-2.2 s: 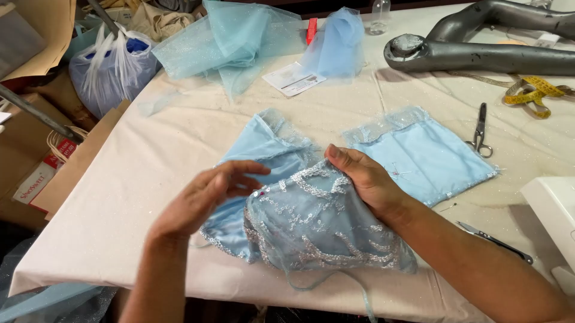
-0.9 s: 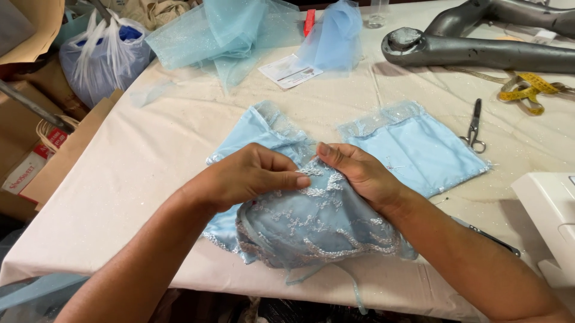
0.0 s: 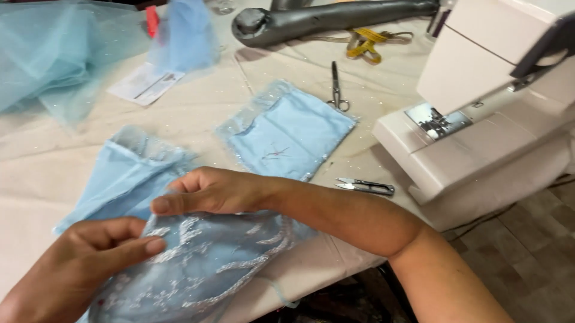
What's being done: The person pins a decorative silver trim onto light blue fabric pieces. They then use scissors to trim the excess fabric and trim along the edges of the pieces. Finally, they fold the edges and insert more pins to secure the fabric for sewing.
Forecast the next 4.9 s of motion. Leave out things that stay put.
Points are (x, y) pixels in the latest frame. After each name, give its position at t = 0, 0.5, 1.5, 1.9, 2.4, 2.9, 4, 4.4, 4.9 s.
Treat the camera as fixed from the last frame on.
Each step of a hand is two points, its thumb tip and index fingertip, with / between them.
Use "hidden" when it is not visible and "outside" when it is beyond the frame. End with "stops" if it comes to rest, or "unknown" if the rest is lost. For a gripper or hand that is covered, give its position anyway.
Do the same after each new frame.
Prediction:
light blue bodice with silver lace: (175, 233) (169, 224) (116, 254) (91, 272) (81, 280) (86, 276) (117, 263) (118, 261) (113, 265)
straight sewing pin: hidden hidden hidden hidden hidden hidden (137, 249) (144, 263) (139, 260)
left hand: (163, 240)/(163, 251) (153, 244)/(140, 254) (136, 253)/(124, 266) (134, 252)/(123, 268) (134, 250)/(117, 276) (136, 244)/(112, 275) (143, 250)/(135, 266) (145, 297)/(114, 303) (137, 294)/(85, 311)
right hand: (154, 205)/(175, 214) (304, 111)/(304, 118) (159, 234)/(132, 238) (130, 233)/(120, 248) (106, 258)/(112, 262) (114, 267)/(110, 273) (139, 251)/(137, 245) (143, 257)/(139, 247) (140, 256)/(136, 247)

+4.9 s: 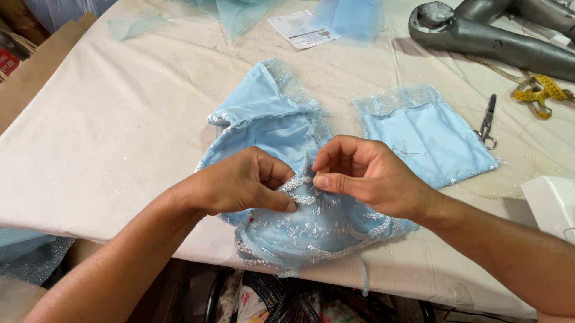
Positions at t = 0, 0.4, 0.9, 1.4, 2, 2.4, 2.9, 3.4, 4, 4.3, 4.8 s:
light blue bodice with silver lace: (292, 175) (293, 173) (292, 174) (292, 175) (293, 175) (293, 175) (295, 175) (302, 180) (312, 174) (322, 181) (345, 166)
left hand: (295, 210)/(261, 199) (302, 219)/(268, 210) (300, 217)/(272, 213) (299, 215)/(281, 215) (300, 217)/(288, 218) (295, 214)/(292, 214) (299, 217)/(278, 215) (299, 219)/(279, 213) (327, 195)/(313, 197) (322, 186)/(319, 193) (358, 108)/(354, 119)
right hand: (318, 181)/(314, 171) (314, 186)/(310, 175) (317, 192)/(315, 178) (322, 197)/(318, 180) (316, 194)/(312, 186) (317, 197)/(313, 186) (322, 196)/(318, 191) (335, 150)/(330, 143) (341, 197)/(336, 165) (369, 221)/(343, 185) (392, 108)/(367, 128)

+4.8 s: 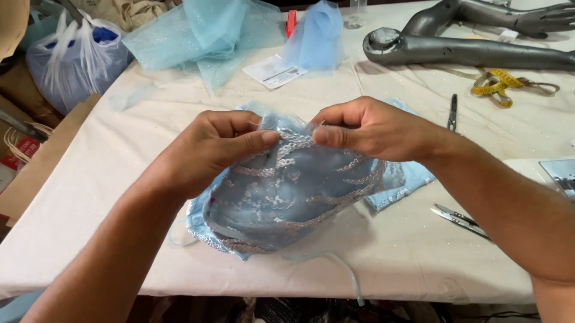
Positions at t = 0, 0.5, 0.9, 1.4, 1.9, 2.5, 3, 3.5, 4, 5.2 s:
light blue bodice with silver lace: (283, 184) (290, 185) (286, 188) (282, 190) (280, 193) (280, 196) (278, 197) (280, 199) (284, 195) (261, 174)
left hand: (280, 139)/(282, 147) (255, 271)/(274, 222) (248, 213)/(261, 199) (273, 230)/(282, 215) (277, 246)/(281, 229) (275, 251)/(271, 216) (253, 235)/(260, 209) (248, 242)/(258, 209) (246, 240)/(244, 210) (226, 216)/(222, 155)
right hand: (306, 134)/(300, 151) (314, 144)/(323, 157) (309, 156)/(307, 164) (305, 160)/(303, 171) (303, 182)/(308, 191) (293, 167)/(293, 182) (298, 166)/(288, 176) (297, 166)/(292, 183) (314, 153)/(304, 174) (275, 197)/(307, 199)

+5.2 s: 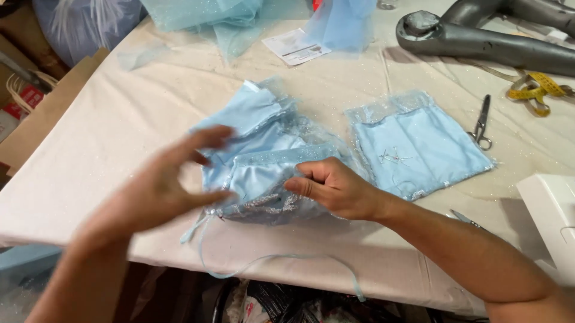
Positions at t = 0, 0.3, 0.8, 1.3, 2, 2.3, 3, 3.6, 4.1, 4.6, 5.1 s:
left hand: (232, 199)/(234, 131) (292, 208)/(276, 200) (292, 208)/(278, 207) (299, 199)/(279, 212) (283, 201)/(277, 201) (283, 201)/(278, 202) (286, 208)/(279, 210) (288, 210)/(280, 211) (299, 223)/(292, 211) (292, 200)/(290, 198) (283, 198)/(284, 199)
right hand: (286, 184)/(321, 191) (279, 193)/(312, 197) (295, 200)/(299, 195) (295, 200)/(295, 192) (308, 207)/(298, 183) (306, 203)/(296, 188) (308, 203)/(295, 202) (298, 202)/(303, 201) (297, 201)/(304, 189) (310, 201)/(304, 191) (315, 194)/(308, 188)

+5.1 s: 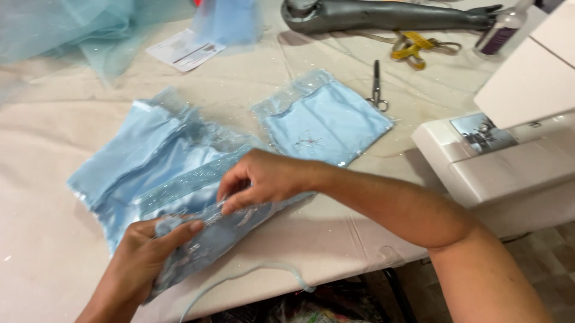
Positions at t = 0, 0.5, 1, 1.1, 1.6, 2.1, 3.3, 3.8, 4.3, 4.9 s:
light blue bodice with silver lace: (180, 184) (184, 186) (184, 187) (191, 186) (178, 190) (174, 190) (167, 196) (167, 197) (167, 196) (183, 196)
straight sewing pin: hidden hidden hidden hidden (199, 223) (193, 225) (202, 230) (199, 239) (198, 243) hidden
left hand: (200, 224)/(205, 224) (192, 218)/(185, 234) (194, 219)/(145, 241) (193, 221)/(162, 238) (190, 214)/(193, 219) (193, 211)/(195, 216) (191, 228)/(193, 226) (187, 237)/(188, 238) (189, 236)/(191, 237) (203, 293)/(202, 253)
right hand: (226, 213)/(220, 207) (327, 141)/(316, 133) (336, 132)/(321, 129) (328, 129)/(317, 125) (205, 225)/(200, 223) (200, 224)/(199, 223) (207, 232)/(206, 234) (204, 243)/(206, 242) (198, 250)/(203, 243) (277, 236)/(253, 207)

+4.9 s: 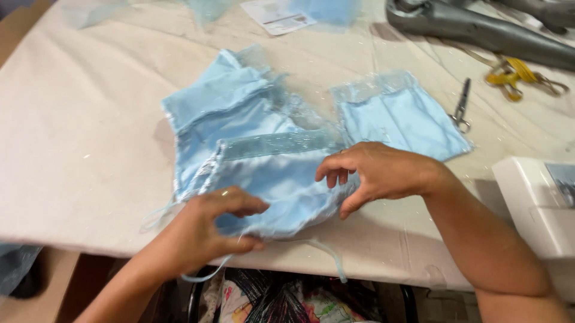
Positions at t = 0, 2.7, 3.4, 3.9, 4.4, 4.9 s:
light blue bodice with silver lace: (256, 153) (201, 223) (206, 225) stops
left hand: (261, 247)/(266, 211) (248, 301)/outside (270, 318)/outside outside outside outside/(197, 317)
right hand: (340, 219)/(320, 184) (427, 281)/(407, 240) outside outside outside outside

